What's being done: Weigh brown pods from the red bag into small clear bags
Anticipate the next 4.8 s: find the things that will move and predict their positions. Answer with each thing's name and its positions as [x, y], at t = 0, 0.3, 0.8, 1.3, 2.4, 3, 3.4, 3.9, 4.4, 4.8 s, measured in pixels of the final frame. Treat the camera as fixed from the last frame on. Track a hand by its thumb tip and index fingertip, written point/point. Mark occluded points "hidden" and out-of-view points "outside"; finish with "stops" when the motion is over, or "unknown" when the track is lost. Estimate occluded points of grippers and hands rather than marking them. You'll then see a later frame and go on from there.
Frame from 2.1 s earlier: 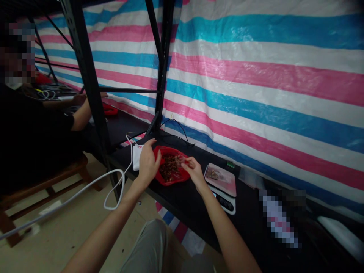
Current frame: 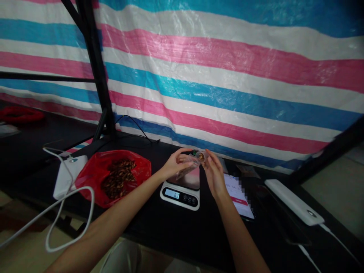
red plastic bag of brown pods: [115, 177] [115, 177] [115, 177] [115, 177] [115, 177] [115, 177] [116, 176] [124, 170] [124, 169] [118, 173]
small clear plastic cup: [201, 157] [202, 157] [202, 156] [207, 154] [206, 155] [212, 156] [168, 177] [123, 176] [118, 177] [121, 173]
small clear zip bag: [187, 165] [186, 167] [185, 168] [181, 163] [182, 164] [177, 174] stops
left hand: [193, 165]/[193, 151] [195, 166]/[194, 152] [194, 165]/[195, 153] [189, 161]/[188, 149] [189, 168]/[189, 154] [148, 165]/[155, 160] [107, 189]/[90, 173] [104, 183]/[98, 168] [94, 180]/[95, 167] [89, 184]/[84, 171]
right hand: [208, 157]/[206, 151] [205, 159]/[208, 149] [206, 159]/[209, 149] [212, 157]/[215, 151] [211, 158]/[213, 152] [215, 156]/[216, 156] [174, 177]/[170, 165] [128, 181]/[119, 178] [122, 184]/[112, 178] [122, 179]/[120, 169]

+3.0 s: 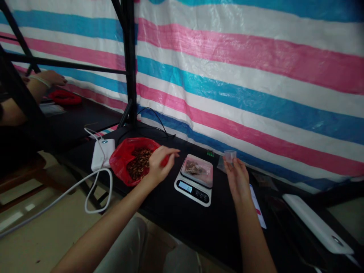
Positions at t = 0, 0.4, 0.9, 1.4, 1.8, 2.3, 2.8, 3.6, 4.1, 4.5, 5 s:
red plastic bag of brown pods: [135, 160] [139, 161] [145, 157] [145, 156] [140, 159] [137, 159] stops
small clear plastic cup: [230, 158] [187, 170] [144, 162] [140, 162] [143, 159] [187, 150] [221, 155] [219, 155] [218, 156] stops
small clear zip bag: [196, 169] [196, 169] [196, 169] [196, 169] [196, 169] [196, 169] [202, 170] [203, 164] stops
left hand: [171, 156]/[176, 153] [132, 171]/[119, 155] [128, 165]/[125, 151] [122, 161]/[123, 150] [118, 164]/[115, 152] [159, 164]/[164, 155] [206, 176]/[207, 163] [210, 166]/[213, 159] stops
right hand: [234, 158]/[234, 158] [194, 171]/[190, 159] [148, 167]/[140, 163] [142, 169]/[135, 162] [143, 164]/[143, 156] [189, 157]/[193, 146] [224, 159]/[227, 152] [222, 159]/[225, 151] stops

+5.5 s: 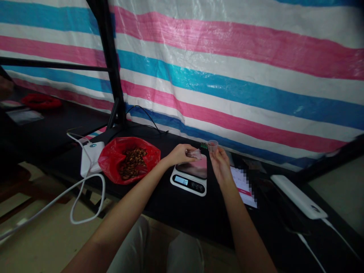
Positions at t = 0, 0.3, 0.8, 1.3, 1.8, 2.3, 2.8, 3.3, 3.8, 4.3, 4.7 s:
small clear plastic cup: [213, 147] [218, 149] [218, 150] [216, 150] [213, 153] [213, 159] [215, 164] hidden hidden hidden hidden
small clear zip bag: [193, 155] [194, 161] [189, 162] [189, 162] [189, 162] [189, 162] [189, 162] [190, 161] [195, 157] [202, 161] [197, 161]
left hand: [198, 161]/[199, 152] [197, 166]/[199, 154] [189, 145]/[190, 144] [189, 146]/[190, 147] [189, 146]/[190, 147] [189, 146]/[190, 147] [189, 146]/[191, 147] [185, 144]/[190, 145] [200, 158]/[200, 157] [201, 155]/[201, 156] [198, 151]/[199, 152]
right hand: [216, 150]/[217, 148] [221, 150]/[224, 142] [220, 150]/[223, 145] [218, 150]/[221, 146] [213, 153]/[216, 152] [213, 158]/[215, 160] [215, 166]/[217, 165] [197, 159]/[198, 160] [205, 154]/[203, 154] [209, 152]/[211, 146] [207, 152]/[204, 155]

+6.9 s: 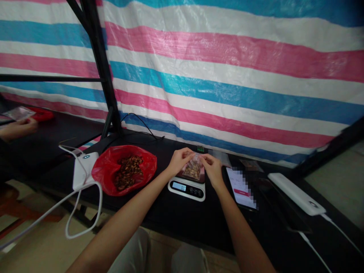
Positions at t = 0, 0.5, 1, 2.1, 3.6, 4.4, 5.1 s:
small clear zip bag: [193, 167] [193, 168] [193, 170] [193, 166] [193, 167] [196, 167] [172, 143]
left hand: [195, 154]/[194, 155] [195, 156]/[194, 157] [196, 158]/[195, 160] [194, 152]/[192, 155] [196, 155]/[193, 157] [196, 154]/[190, 157] [164, 137]/[164, 143]
right hand: [200, 157]/[198, 158] [199, 157]/[197, 158] [197, 159]/[196, 161] [202, 155]/[200, 158] [200, 156]/[197, 158] [205, 155]/[201, 158] [228, 153]/[224, 153]

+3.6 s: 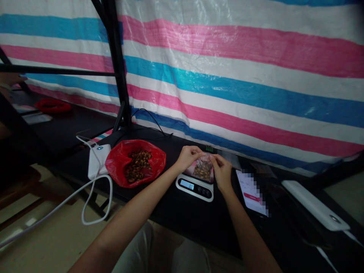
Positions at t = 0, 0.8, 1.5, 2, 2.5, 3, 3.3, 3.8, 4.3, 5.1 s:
small clear zip bag: [203, 167] [206, 167] [182, 140] [169, 138] [178, 140] stops
small clear zip bag: hidden hidden hidden hidden [229, 158] [202, 152] [202, 149] [202, 154] stops
left hand: [207, 154]/[203, 156] [207, 153]/[200, 156] [174, 134]/[174, 140] [164, 137]/[164, 139] [176, 143]/[174, 138] [209, 158]/[207, 157] [207, 154]/[206, 156] [206, 159]/[207, 161] [206, 161]/[204, 164] [203, 162]/[212, 157]
right hand: [210, 156]/[206, 158] [216, 155]/[211, 158] [240, 155]/[235, 155] [231, 168]/[230, 167] [232, 165]/[231, 166] [215, 156]/[213, 155] [210, 158]/[206, 157] [210, 160]/[208, 158] [217, 156]/[216, 157] [212, 156]/[210, 154]

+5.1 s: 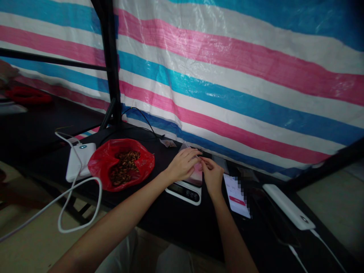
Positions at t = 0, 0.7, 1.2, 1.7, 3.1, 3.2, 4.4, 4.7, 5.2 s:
small clear plastic cup: [211, 172] [211, 172] [211, 172] [211, 172] [211, 172] [212, 172] [202, 158] stops
left hand: [193, 165]/[201, 160] [201, 172]/[201, 154] [199, 169]/[198, 154] [197, 168]/[197, 155] [196, 164]/[194, 151] [196, 163]/[194, 151] [197, 166]/[197, 157] stops
right hand: [202, 160]/[199, 158] [198, 161]/[197, 159] [202, 159]/[201, 159] [197, 161]/[196, 162] [214, 167]/[216, 158] [211, 175]/[216, 163] [204, 163]/[201, 153] [203, 163]/[199, 153] [205, 162]/[203, 156]

